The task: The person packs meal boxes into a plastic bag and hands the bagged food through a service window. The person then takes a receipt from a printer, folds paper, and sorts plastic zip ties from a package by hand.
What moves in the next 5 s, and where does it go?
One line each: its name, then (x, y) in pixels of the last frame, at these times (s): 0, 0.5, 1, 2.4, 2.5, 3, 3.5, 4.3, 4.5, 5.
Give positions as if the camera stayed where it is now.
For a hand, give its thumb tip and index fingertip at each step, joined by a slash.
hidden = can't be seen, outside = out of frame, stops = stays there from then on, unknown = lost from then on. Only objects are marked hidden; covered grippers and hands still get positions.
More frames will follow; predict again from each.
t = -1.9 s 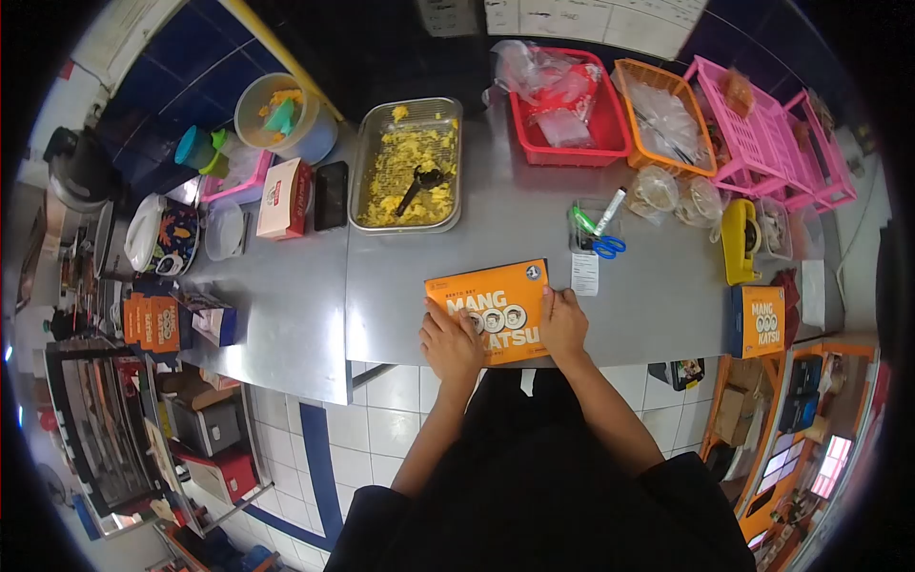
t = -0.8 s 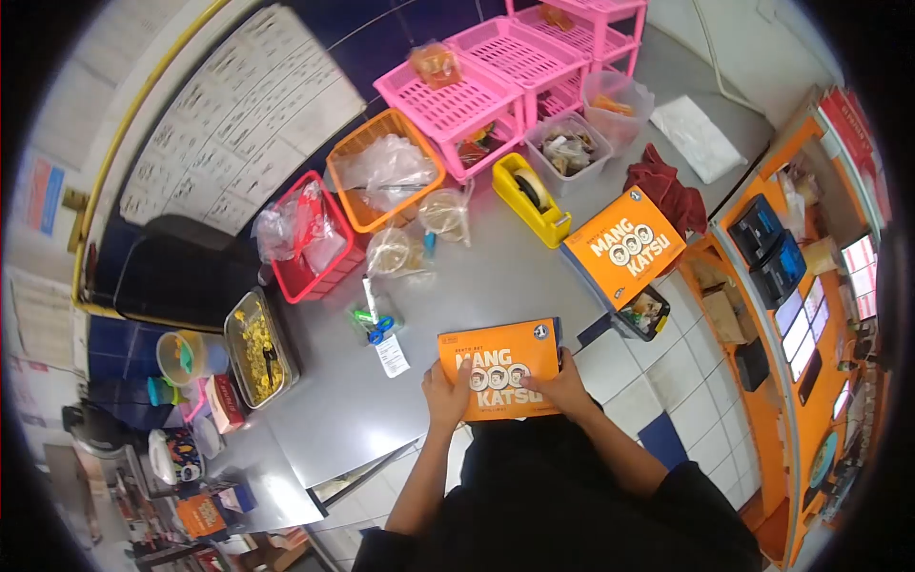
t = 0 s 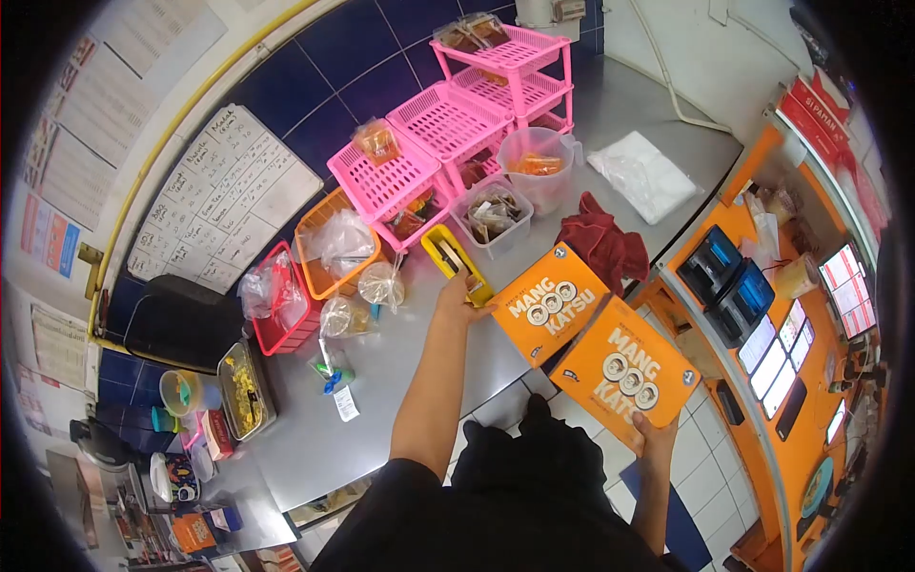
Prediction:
orange Mang Katsu meal box: (628, 375) (633, 360) (582, 324) (530, 328) (505, 344) (434, 375) (422, 384) (401, 399) stops
white paper receipt: (346, 405) (346, 405) (346, 405) (346, 405) (346, 405) (344, 399) (364, 395) (420, 379) (420, 380) (416, 371)
left hand: (465, 267)/(474, 273) (476, 296)/(478, 309) (568, 372)/(555, 381) (473, 343)/(468, 341) (449, 355)/(444, 350) (328, 400)/(326, 407) (349, 394)/(348, 400) (419, 383)/(411, 366) (414, 389)/(404, 375) (468, 282)/(472, 284)
right hand: (633, 416)/(660, 388) (647, 395)/(651, 383) (609, 367)/(595, 358) (565, 306)/(561, 302) (540, 328)/(539, 317) (464, 358)/(466, 346) (447, 357)/(449, 346) (428, 387)/(423, 356) (428, 388)/(419, 365) (435, 392)/(437, 364)

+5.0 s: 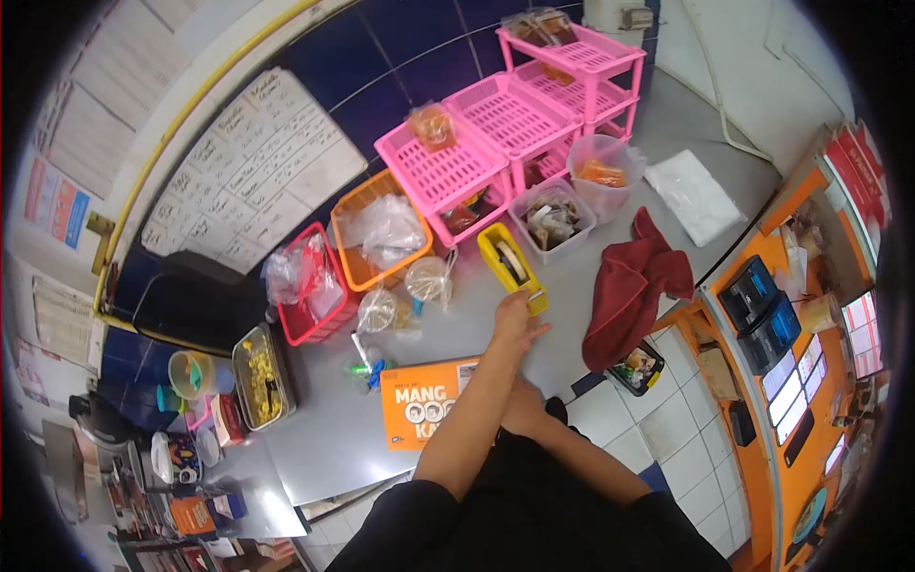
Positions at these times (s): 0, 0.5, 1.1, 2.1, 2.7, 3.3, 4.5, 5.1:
white paper receipt: (467, 378) (481, 384) (476, 393) (479, 388) (477, 390) (489, 393) (489, 393) hidden
dark red cloth: (635, 286) (635, 286) (635, 286) (635, 286) (635, 286) (635, 286) (643, 276) (684, 333)
left hand: (529, 289)/(529, 291) (537, 313)/(534, 318) (461, 371)/(438, 376) (538, 312)/(537, 310) (488, 436)/(469, 436) (633, 432)/(622, 424) (637, 343)/(626, 323) (696, 349)/(689, 332)
right hand: (486, 401)/(488, 371) (484, 401)/(483, 365) (483, 403)/(483, 360) (485, 401)/(480, 383) (488, 417)/(481, 385) (769, 378)/(793, 368) (749, 243)/(748, 233) (849, 182)/(847, 185)

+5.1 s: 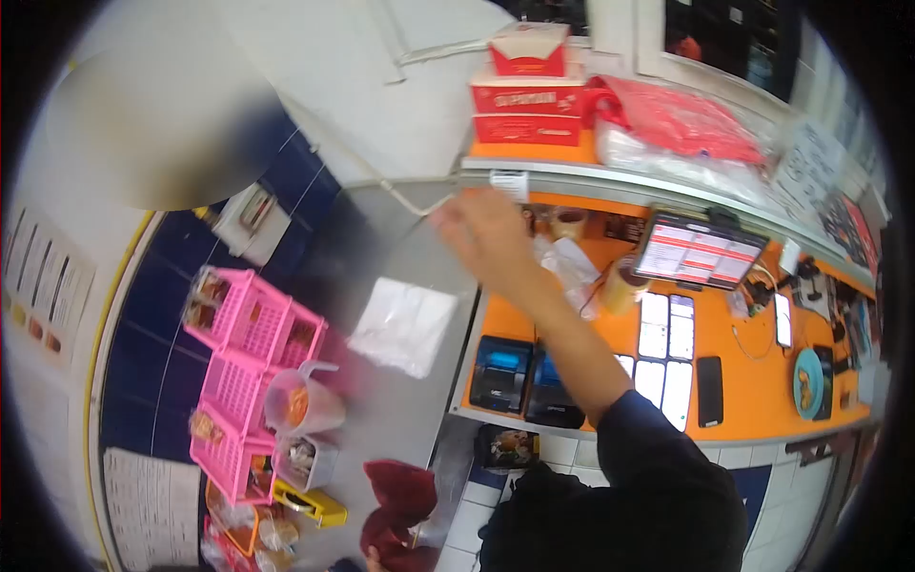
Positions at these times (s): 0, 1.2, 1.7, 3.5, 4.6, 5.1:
dark red cloth: (396, 515) (385, 408) stops
clear plastic carrier bag: hidden (690, 119) (482, 434) hidden outside outside
left hand: (382, 544)/(389, 520) (464, 514)/(462, 504) (396, 517)/(419, 496) unknown
right hand: (440, 220)/(450, 217) (695, 49)/(701, 71) (446, 551)/(440, 539) unknown

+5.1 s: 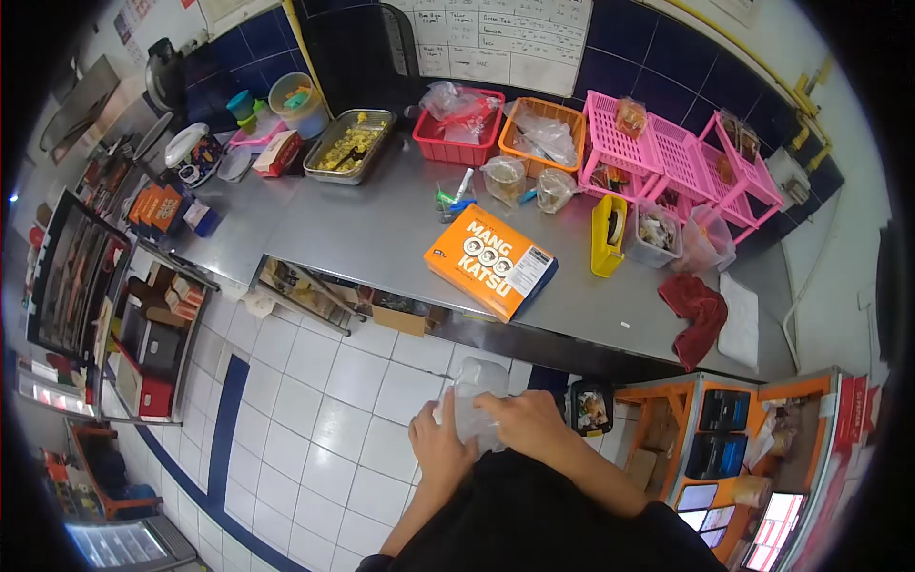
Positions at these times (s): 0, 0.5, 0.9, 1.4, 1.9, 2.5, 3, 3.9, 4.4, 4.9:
orange Mang Katsu meal box: (490, 260) (490, 260) (490, 260) (439, 278) (359, 212) stops
orange Mang Katsu meal box: hidden hidden hidden (502, 254) (484, 271) (514, 348) (519, 409) (589, 350) (606, 327) (596, 321)
white paper receipt: (529, 269) (529, 269) (529, 269) (473, 290) (383, 196) stops
clear plastic carrier bag: (476, 400) (263, 374) (434, 407) (369, 322) (402, 316) (427, 340) (413, 335) (596, 327) (583, 322) (580, 295)
left hand: (445, 427)/(438, 404) (265, 414)/(239, 390) (395, 429)/(366, 411) (427, 293)/(433, 298) (451, 284)/(450, 307) (423, 329)/(420, 307) (498, 326)/(495, 332) (585, 387)/(595, 357) (456, 316)/(490, 340) (543, 322)/(551, 326)
right hand: (509, 408)/(495, 397) (386, 312)/(390, 301) (496, 301)/(498, 294) (482, 240)/(495, 232) (493, 252)/(518, 239) (533, 348)/(539, 341) (544, 391)/(531, 393) (608, 384)/(602, 366) (616, 366)/(601, 345) (610, 332)/(585, 305)

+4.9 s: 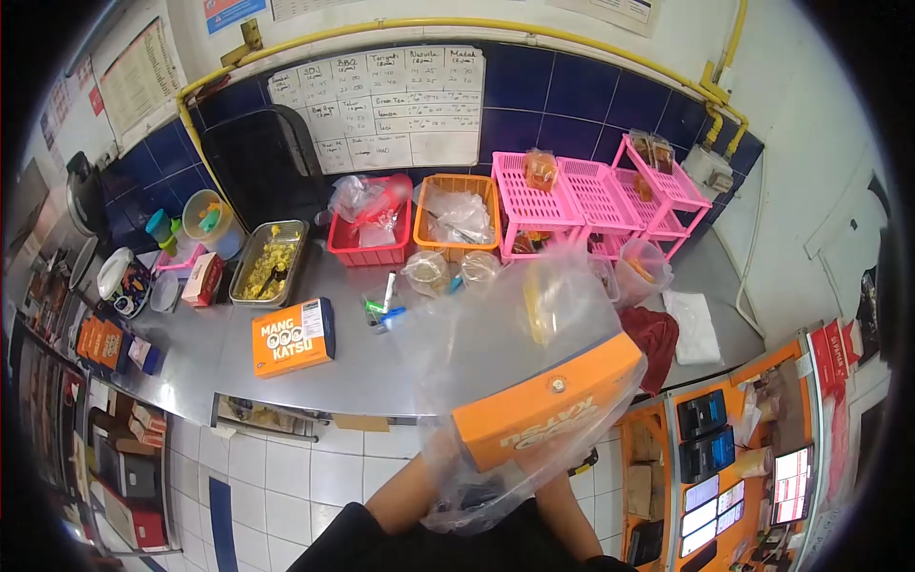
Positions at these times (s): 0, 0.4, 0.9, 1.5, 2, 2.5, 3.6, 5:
orange Mang Katsu meal box: (293, 337) (293, 337) (293, 335) (349, 383) (350, 409) (473, 437) (511, 364) (460, 324)
orange Mang Katsu meal box: (550, 405) (489, 363) (473, 363) (473, 363) (473, 363) (473, 363) hidden hidden
white paper receipt: (312, 319) (312, 319) (311, 317) (352, 345) (366, 371) (507, 391) (552, 335) (475, 282)
clear plastic carrier bag: (529, 379) (490, 397) (481, 394) (467, 397) (492, 384) (510, 357) (520, 389) (495, 317)
left hand: (499, 413)/(509, 412) (486, 486)/(497, 486) (284, 334)/(276, 340) (318, 396)/(319, 403) (314, 419)/(319, 408) (431, 431)/(435, 428) (467, 366)/(464, 364) (475, 384)/(472, 325)
right hand: (566, 415)/(535, 396) (490, 403)/(485, 384) (519, 419)/(526, 399) (548, 413)/(573, 396) (566, 383)/(571, 373) (560, 389)/(566, 375) (548, 395)/(541, 378) (539, 301)/(539, 293)

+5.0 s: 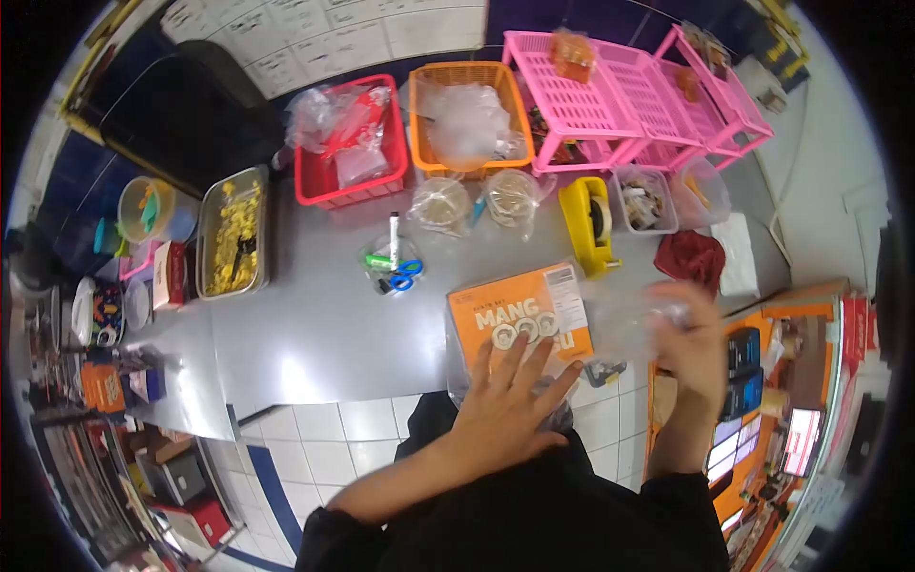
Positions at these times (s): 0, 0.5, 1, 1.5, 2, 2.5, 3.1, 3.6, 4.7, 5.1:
orange Mang Katsu meal box: (520, 320) (542, 299) (510, 324) (506, 318) (509, 324) (512, 325) (495, 315) stops
white paper receipt: (565, 299) (588, 287) (557, 294) (553, 292) (563, 287) (561, 299) hidden hidden hidden hidden
clear plastic carrier bag: (586, 336) (575, 345) (504, 368) (500, 352) (502, 384) (492, 366) (511, 323) (499, 302) stops
clear plastic packet of dark utensils: (469, 123) (469, 123) (469, 123) (469, 123) (469, 123) (469, 123) (469, 123) (454, 112) (510, 82) (515, 90)
left hand: (554, 413)/(549, 341) (454, 415)/(452, 385) (442, 316)/(468, 315) (436, 306)/(456, 304) (449, 298)/(458, 292) (441, 299)/(449, 285) (547, 354)/(552, 338) (300, 274)/(339, 271) (453, 63)/(438, 65) (483, 73)/(476, 80)
right hand: (650, 317)/(646, 298) (740, 352)/(728, 321) (570, 306)/(553, 298) (576, 283)/(548, 280) (577, 291)/(561, 277) (568, 282)/(555, 261) (506, 145)/(511, 140) (444, 69)/(449, 62) (534, 59)/(525, 58) (542, 72)/(537, 61)

